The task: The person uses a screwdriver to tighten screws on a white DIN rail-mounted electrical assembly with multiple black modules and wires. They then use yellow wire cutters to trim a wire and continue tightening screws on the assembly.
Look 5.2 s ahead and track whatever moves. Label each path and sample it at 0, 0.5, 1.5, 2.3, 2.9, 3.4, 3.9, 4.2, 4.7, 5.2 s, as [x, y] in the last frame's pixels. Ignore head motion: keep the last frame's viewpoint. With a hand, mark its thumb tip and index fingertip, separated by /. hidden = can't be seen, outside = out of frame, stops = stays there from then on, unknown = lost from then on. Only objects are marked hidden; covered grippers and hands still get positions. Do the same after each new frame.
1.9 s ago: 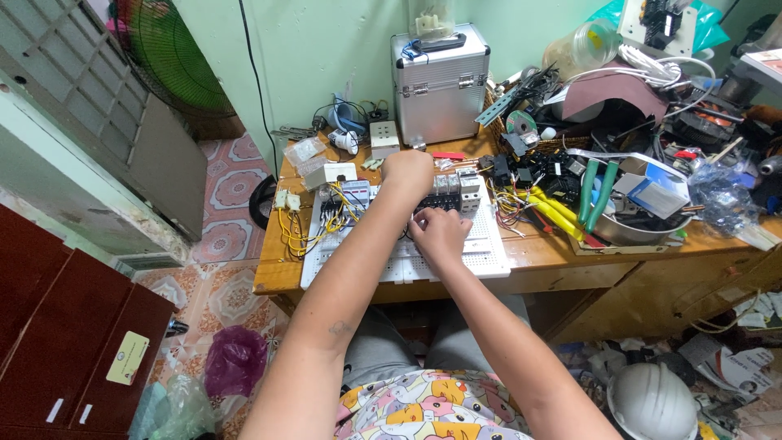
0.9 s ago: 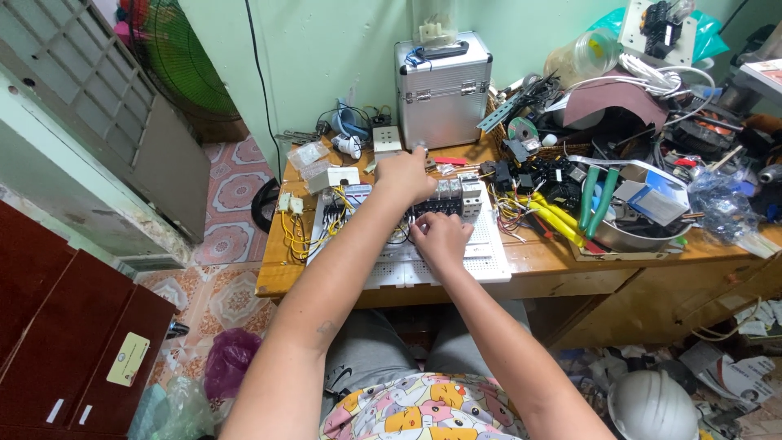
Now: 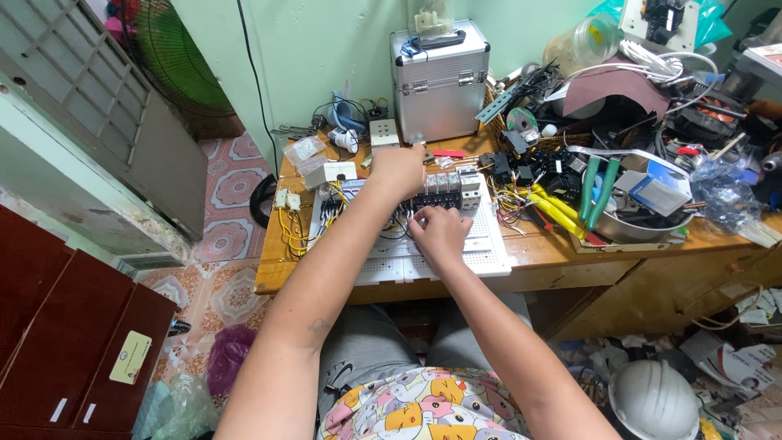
left hand: [422, 167]/[416, 163] [416, 165]/[409, 164] [421, 168]/[411, 157] [420, 173]/[414, 170] [425, 169]/[422, 161] [410, 165]/[397, 144] [397, 167]/[383, 150] [412, 177]/[410, 154] [415, 171]/[403, 167] [426, 167]/[423, 164]

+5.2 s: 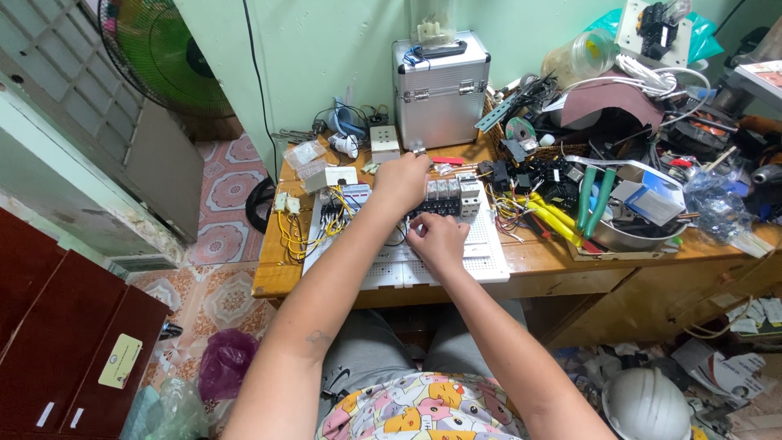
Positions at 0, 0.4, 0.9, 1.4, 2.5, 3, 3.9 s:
left hand: [426, 174]/[423, 171] [430, 178]/[423, 170] [411, 172]/[409, 175] [416, 176]/[417, 167] [412, 189]/[415, 173] [418, 182]/[404, 175] [415, 181]/[401, 181]

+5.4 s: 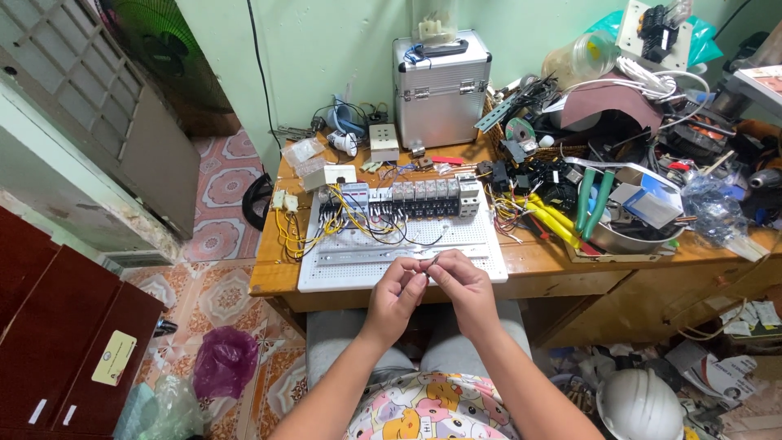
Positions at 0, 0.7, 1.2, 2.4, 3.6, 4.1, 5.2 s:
orange and blue screwdriver: [422, 271] [437, 289] [436, 306] [419, 304] [424, 322] [542, 230] [569, 169]
yellow-handled wire cutters: [545, 215] [545, 215] [545, 215] [545, 215] [545, 215] [545, 215] [533, 185]
left hand: [422, 273]/[429, 269] [435, 293]/[445, 284] [436, 307]/[441, 309] [421, 309]/[412, 320] [404, 298]/[386, 327] [333, 276]/[342, 300] [359, 287]/[366, 308]
right hand: [433, 265]/[423, 265] [444, 281]/[436, 277] [443, 294]/[437, 296] [433, 302]/[424, 308] [416, 325]/[421, 323] [538, 231]/[538, 234] [549, 186]/[561, 190]

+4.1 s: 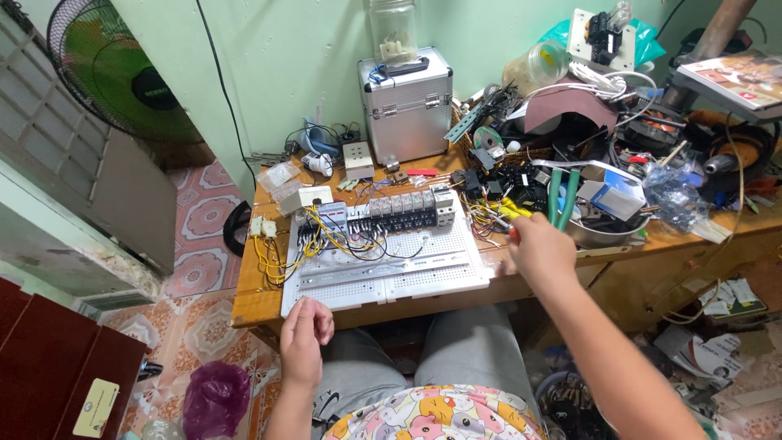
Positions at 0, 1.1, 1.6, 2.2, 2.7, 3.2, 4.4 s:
orange and blue screwdriver: [514, 235] [532, 175] [561, 174] [495, 221] [420, 333] [440, 285] hidden
yellow-handled wire cutters: [508, 211] [497, 194] [490, 164] [435, 170] [329, 290] [358, 332] [362, 337]
left hand: [313, 301]/[324, 325] [340, 310]/[349, 330] [357, 313]/[365, 328] [416, 281]/[400, 250] [381, 305]/[327, 249] [375, 363]/[367, 314] [366, 367]/[373, 302]
right hand: [511, 236]/[512, 240] [515, 193]/[527, 195] [537, 183]/[538, 187] [465, 230]/[471, 219] [402, 349]/[408, 330] [431, 289]/[426, 277] [414, 272]/[419, 271]

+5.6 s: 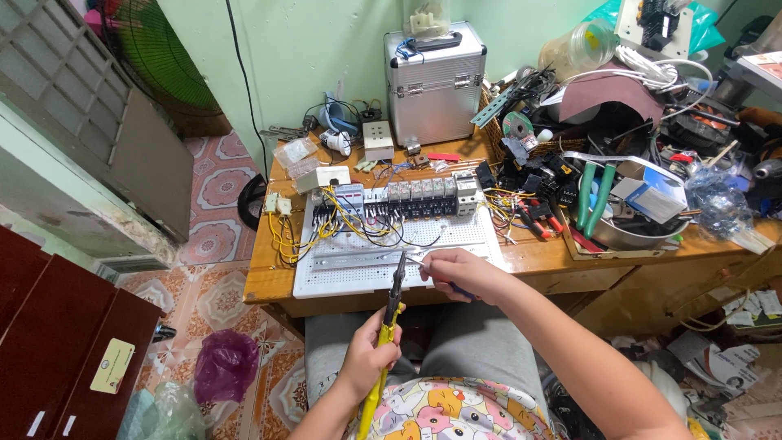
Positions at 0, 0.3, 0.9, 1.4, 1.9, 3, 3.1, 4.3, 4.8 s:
orange and blue screwdriver: [455, 288] [449, 286] [438, 280] [432, 281] [434, 282] [441, 279] [442, 278] [541, 308] [523, 323]
yellow-handled wire cutters: [387, 330] [342, 326] [377, 331] [379, 335] [388, 337] [363, 332] [372, 334] [351, 318] [436, 283]
left hand: [399, 349]/[407, 310] [358, 336]/[354, 298] [380, 356]/[390, 341] [385, 369]/[395, 354] [397, 362]/[391, 344] [372, 361]/[374, 327] [377, 366]/[381, 332] [366, 328]/[362, 311] [449, 285]/[445, 271]
right hand: [426, 268]/[428, 282] [434, 268]/[435, 284] [426, 281]/[425, 278] [422, 285]/[428, 289] [423, 285]/[426, 286] [418, 283]/[417, 254] [422, 282]/[420, 263] [571, 274]/[555, 277] [503, 309]/[501, 310]

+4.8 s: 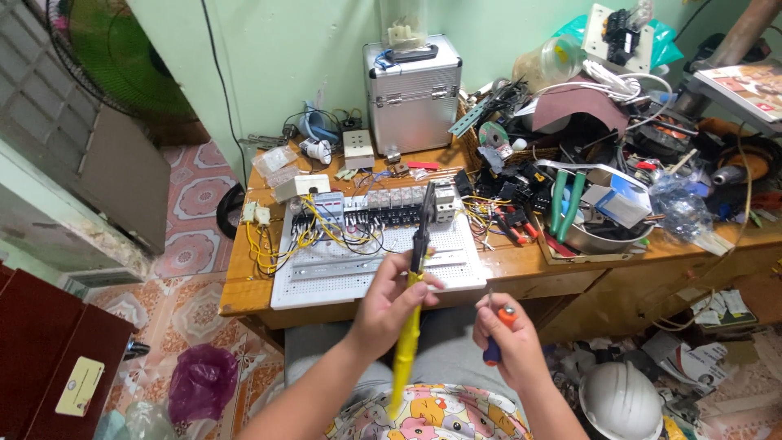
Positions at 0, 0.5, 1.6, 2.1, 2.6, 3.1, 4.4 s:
orange and blue screwdriver: [501, 325] [494, 342] [473, 344] [476, 345] [473, 344] hidden [423, 326]
yellow-handled wire cutters: [413, 287] [452, 300] [485, 230] [490, 179] [503, 166] stops
left hand: [427, 289]/[423, 276] [449, 299]/[437, 302] [497, 245]/[493, 238] [511, 184]/[475, 161] [515, 184]/[498, 154] [524, 265]/[530, 261] [342, 286]/[353, 278]
right hand: [481, 312]/[480, 313] [462, 339]/[459, 348] [456, 339]/[466, 345] [455, 341]/[467, 338] [455, 341]/[459, 336] [454, 342]/[460, 343] [414, 333]/[419, 326]

